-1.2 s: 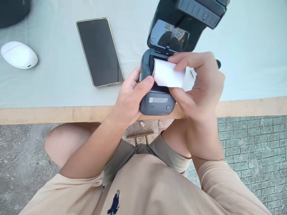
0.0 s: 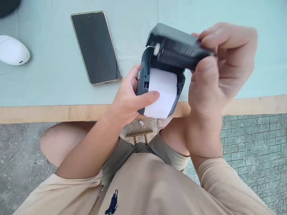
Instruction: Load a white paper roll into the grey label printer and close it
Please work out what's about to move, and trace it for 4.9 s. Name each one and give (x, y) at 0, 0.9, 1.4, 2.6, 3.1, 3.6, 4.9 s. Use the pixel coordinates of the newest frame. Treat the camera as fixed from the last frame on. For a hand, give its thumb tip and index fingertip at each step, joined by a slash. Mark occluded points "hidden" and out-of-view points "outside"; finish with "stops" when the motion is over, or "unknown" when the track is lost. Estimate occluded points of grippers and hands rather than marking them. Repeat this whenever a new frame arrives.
grey label printer: (161, 82) (161, 79) (160, 80) (162, 81) (158, 78) (149, 75) (156, 76)
white paper roll with long loose end: (162, 87) (159, 107) (158, 105) (165, 83) (239, 47) (252, 50) hidden
white paper roll with black core: (219, 60) (219, 60) (219, 60) hidden hidden hidden (219, 44)
left hand: (162, 91)/(156, 71) (155, 76)/(152, 61) unknown
right hand: (208, 60)/(200, 37) (172, 92)/(168, 47) (172, 89)/(169, 46) (165, 83)/(165, 70) (237, 55)/(229, 36) (223, 72)/(213, 47) (205, 75)/(210, 35)

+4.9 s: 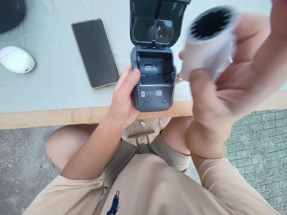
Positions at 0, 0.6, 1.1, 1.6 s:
grey label printer: (153, 78) (155, 80) (153, 80) (157, 82)
white paper roll with black core: (209, 45) (165, 70) (154, 81) (159, 88)
left hand: (139, 67)/(150, 62) (145, 71)/(150, 65) (144, 73)/(145, 68) (159, 94)/(150, 70)
right hand: (199, 74)/(201, 36) (171, 77)/(174, 83) (157, 99)/(162, 99) (211, 55)/outside

